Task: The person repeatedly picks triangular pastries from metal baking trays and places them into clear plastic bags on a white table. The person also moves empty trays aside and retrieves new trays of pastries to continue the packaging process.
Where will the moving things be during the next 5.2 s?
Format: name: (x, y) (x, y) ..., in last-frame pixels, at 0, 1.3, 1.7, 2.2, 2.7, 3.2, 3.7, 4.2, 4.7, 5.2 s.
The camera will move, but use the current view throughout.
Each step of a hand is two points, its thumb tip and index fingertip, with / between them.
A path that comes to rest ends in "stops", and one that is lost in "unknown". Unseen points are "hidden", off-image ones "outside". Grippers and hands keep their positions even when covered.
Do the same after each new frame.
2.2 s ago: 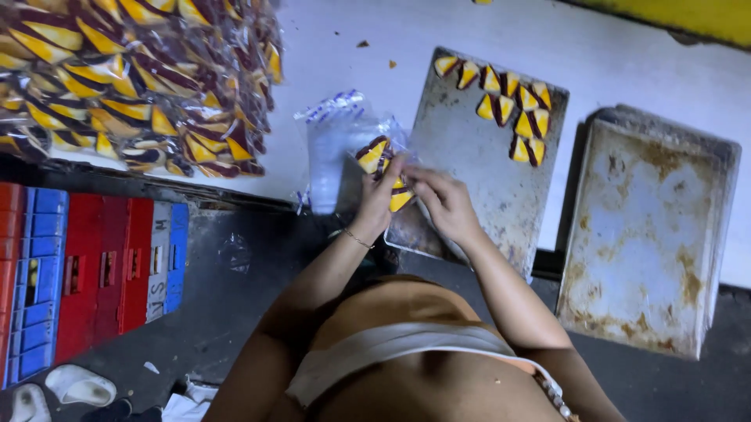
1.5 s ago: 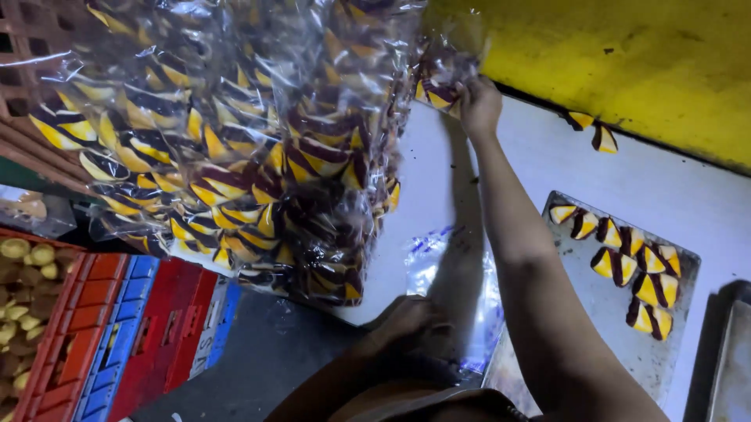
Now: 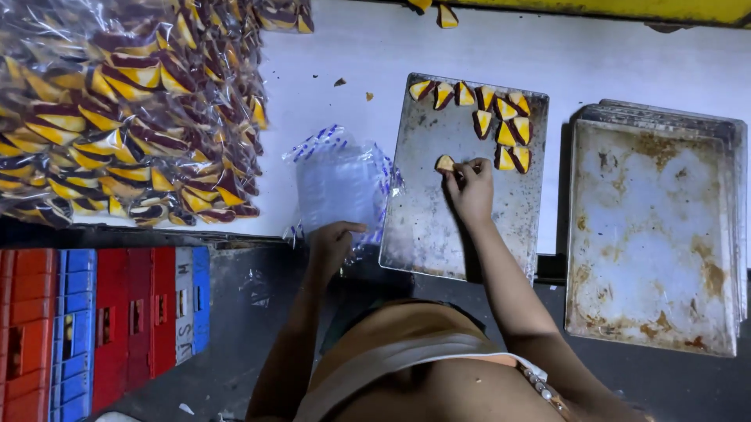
clear plastic pastry bag: (352, 234) (361, 223) (409, 221) (406, 254) (368, 212) (365, 206) (372, 225) (376, 231) (356, 223) (352, 215)
yellow and purple triangular pastry: (446, 164) (418, 153) (415, 194) (410, 267) (365, 226) (359, 222) (368, 244) (377, 253) (356, 247) (349, 232)
yellow and purple triangular pastry: (482, 122) (423, 158) hidden hidden hidden hidden hidden hidden hidden hidden
yellow and purple triangular pastry: (505, 158) (505, 158) (505, 158) (505, 158) (495, 164) (485, 169) (489, 179) (464, 198) hidden hidden
yellow and purple triangular pastry: (521, 158) (521, 158) (521, 158) (521, 158) (521, 158) (521, 158) (521, 159) (467, 195) (338, 208) (336, 195)
yellow and purple triangular pastry: (507, 134) (507, 134) (507, 134) (507, 134) (507, 134) (507, 134) (507, 134) (507, 134) (500, 138) (484, 151)
left hand: (346, 236)/(363, 227) (366, 208)/(379, 207) (445, 222)/(443, 225) (440, 233)/(434, 236) (371, 191)/(370, 199) (369, 190)/(370, 198) (372, 212)/(373, 217) (374, 213)/(378, 218) (352, 205)/(345, 209) (346, 191)/(356, 203)
right hand: (450, 173)/(457, 167) (419, 166)/(425, 153) (419, 243)/(411, 232) (421, 280)/(414, 268) (490, 156)/(499, 151) (491, 180)/(484, 157) (515, 167)/(529, 149) (462, 213)/(477, 191) (479, 147)/(506, 125) (513, 134)/(521, 123)

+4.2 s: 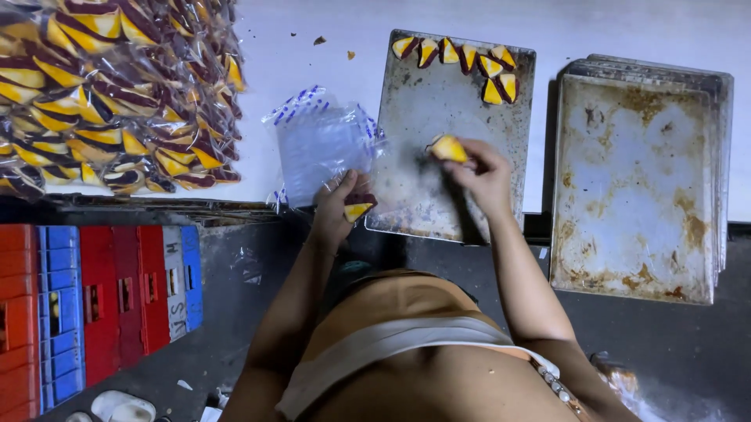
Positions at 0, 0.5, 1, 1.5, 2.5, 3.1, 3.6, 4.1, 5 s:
clear plastic pastry bag: (358, 191) (339, 185) (335, 178) (359, 172) (330, 138) outside outside stops
clear plastic pastry bag: hidden hidden hidden hidden hidden hidden (334, 139) (346, 171) (368, 189)
yellow and purple triangular pastry: (358, 209) (337, 205) (331, 193) (351, 192) (334, 143) hidden hidden hidden hidden
yellow and purple triangular pastry: (448, 148) (317, 166) (316, 154) (329, 150) (294, 132) hidden hidden hidden hidden
yellow and purple triangular pastry: (492, 91) (484, 92) (469, 108) (466, 105) hidden hidden hidden hidden hidden
yellow and purple triangular pastry: (507, 87) (507, 83) (508, 80) (479, 92) hidden hidden hidden hidden hidden
yellow and purple triangular pastry: (405, 47) (405, 47) (405, 47) (405, 47) (405, 47) (405, 47) (405, 47) (398, 72) (402, 108)
yellow and purple triangular pastry: (427, 52) (427, 52) (427, 52) (427, 52) (427, 52) (427, 52) (427, 52) (427, 52) (407, 113)
left hand: (354, 169)/(359, 175) (331, 162)/(325, 168) (325, 148)/(337, 162) (337, 143)/(352, 146) (315, 112)/(314, 115) (329, 166)/(333, 160) (328, 137)/(322, 144) (318, 174)/(334, 170) (360, 161)/(369, 154)
right hand: (444, 167)/(459, 143) (462, 102)/(489, 77) (497, 89)/(505, 77) (471, 98)/(486, 87) (332, 108)/(337, 118) outside (339, 115)/(350, 133) (395, 80)/(404, 71) (402, 121)/(404, 100)

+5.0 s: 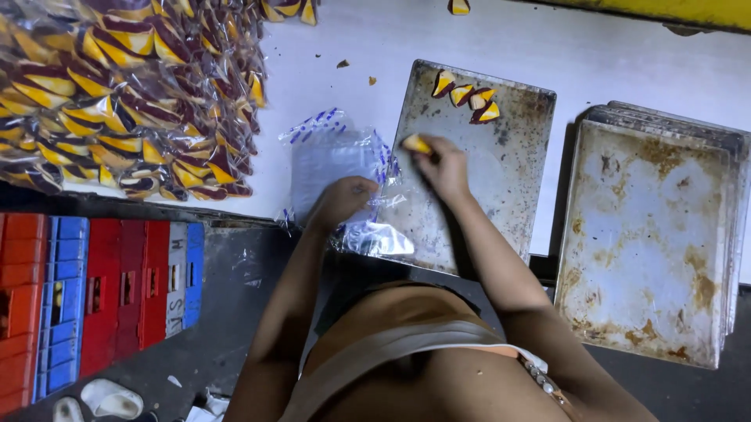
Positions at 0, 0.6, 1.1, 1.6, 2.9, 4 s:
clear plastic pastry bag: (373, 223) (347, 187) (333, 175) (350, 201) (321, 184) (362, 187)
yellow and purple triangular pastry: (415, 144) (358, 199) (326, 190) (347, 219) (319, 204) (366, 208)
yellow and purple triangular pastry: (442, 83) (442, 83) (442, 83) (442, 83) (442, 83) (464, 124)
yellow and purple triangular pastry: (461, 95) (461, 95) (461, 95) (461, 95) (473, 100) (471, 118)
yellow and purple triangular pastry: (486, 113) (486, 113) (477, 120) (452, 144) (311, 178) (348, 172)
yellow and purple triangular pastry: (481, 98) (481, 98) (481, 98) (478, 121) (292, 155) (340, 165)
left hand: (368, 195)/(378, 188) (350, 146)/(360, 159) (330, 152)/(324, 161) (347, 184)/(343, 188) (313, 173)/(319, 180) (360, 174)/(361, 170)
right hand: (414, 157)/(418, 137) (359, 214)/(357, 191) (476, 114)/(479, 90) (466, 124)/(481, 121) (487, 96)/(491, 99) (481, 117)/(483, 119)

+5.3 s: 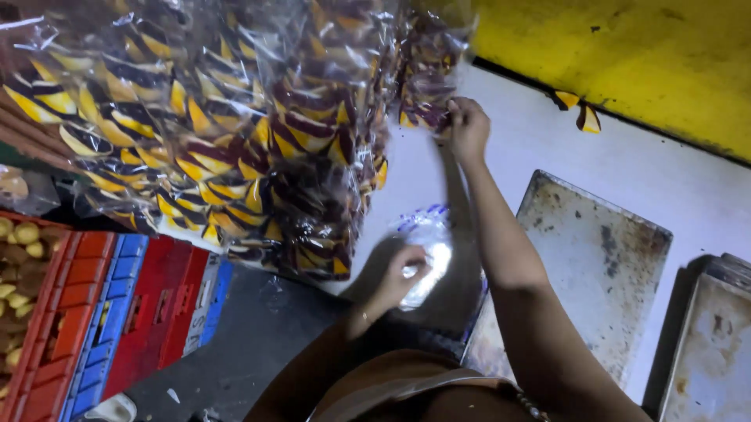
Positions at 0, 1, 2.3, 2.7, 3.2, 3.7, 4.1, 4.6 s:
metal baking tray: (569, 291) (573, 308) (749, 388) outside outside outside outside outside
stack of empty baking trays: (713, 352) (713, 352) (697, 369) outside outside outside outside outside
clear plastic pastry bag: (432, 84) (539, 141) stops
left hand: (428, 268)/(425, 254) (505, 270)/(504, 262) (648, 381)/(632, 370) outside outside outside outside outside
right hand: (451, 98)/(449, 100) (541, 390)/(542, 392) outside outside outside outside outside outside/(703, 413)

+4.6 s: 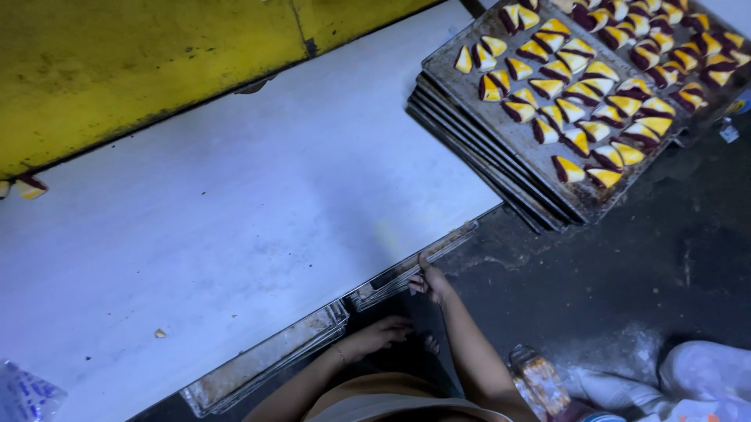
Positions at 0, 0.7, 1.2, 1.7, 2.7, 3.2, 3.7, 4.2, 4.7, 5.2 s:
stack of trays filled with pastries: (549, 105) (536, 109) (562, 106) (552, 118) (549, 183) (528, 233) (458, 287) (271, 321) stops
stack of empty clear plastic bags: (26, 394) (26, 394) (26, 394) (26, 394) (26, 394) (26, 394) (308, 323) (210, 381) (167, 375) (167, 375)
yellow and purple triangular pastry: (568, 169) (550, 170) (574, 171) (545, 184) (604, 271) (571, 330) outside outside stops
yellow and purple triangular pastry: (603, 177) (585, 177) (609, 180) (580, 200) (641, 277) (595, 343) outside outside stops
yellow and purple triangular pastry: hidden (589, 161) (603, 162) (571, 181) (580, 242) (543, 298) (481, 372) outside stops
yellow and purple triangular pastry: hidden (611, 157) (628, 160) (595, 184) (610, 242) (571, 306) (502, 386) outside stops
left hand: (405, 331)/(411, 322) (511, 220)/(506, 215) (520, 225)/(513, 221) (485, 235)/(481, 234) (518, 308)/(516, 306) (478, 357)/(481, 361) (275, 364)/(263, 360) (220, 402)/(228, 399) outside outside
right hand: (421, 251)/(417, 261) (586, 192)/(579, 190) (590, 180)/(582, 179) (588, 199)/(586, 201) (589, 240)/(586, 240) (562, 304)/(557, 302) (510, 351)/(511, 342) (449, 373)/(462, 367) outside outside

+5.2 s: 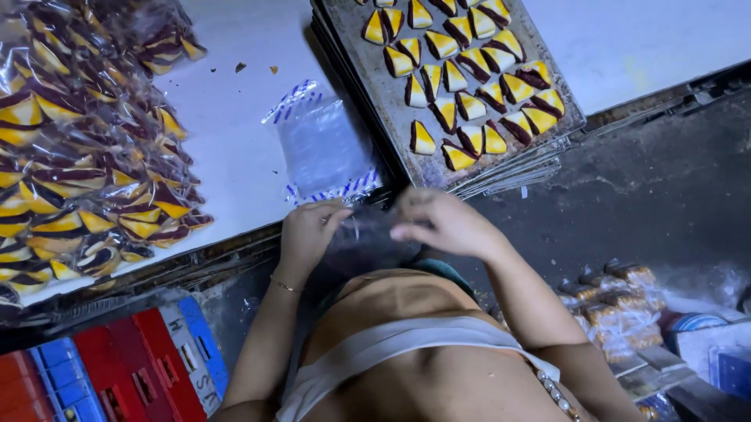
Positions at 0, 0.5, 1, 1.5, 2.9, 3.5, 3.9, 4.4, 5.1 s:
clear plastic pastry bag: (366, 234) (408, 258) (405, 245) (397, 220) (367, 225) (421, 248) (456, 247) (367, 221) (361, 206)
yellow and purple triangular pastry: (422, 138) (422, 138) (407, 149) (405, 237) (362, 243) (420, 263) (461, 265) (366, 254) (355, 234)
yellow and purple triangular pastry: (458, 157) (454, 164) (421, 158) hidden hidden hidden hidden hidden hidden
yellow and purple triangular pastry: (471, 140) (471, 140) (471, 140) (471, 140) (434, 165) (444, 222) (442, 228) (328, 218) (319, 194)
yellow and purple triangular pastry: (494, 141) (494, 141) (494, 141) (494, 141) (494, 141) (494, 141) (494, 141) (433, 144) (436, 144)
left hand: (348, 211)/(346, 213) (384, 251)/(398, 235) (381, 238)/(388, 216) (398, 203)/(379, 180) (346, 210)/(351, 211) (411, 235)/(404, 226) (451, 226)/(444, 217) (335, 213)/(347, 211) (324, 195)/(341, 196)
right hand: (389, 237)/(398, 229) (429, 142)/(438, 135) (422, 165)/(415, 153) (422, 245)/(417, 238) (445, 169)/(442, 155) (457, 218)/(456, 204) (469, 219)/(467, 210) (440, 132)/(438, 128) (454, 107)/(453, 95)

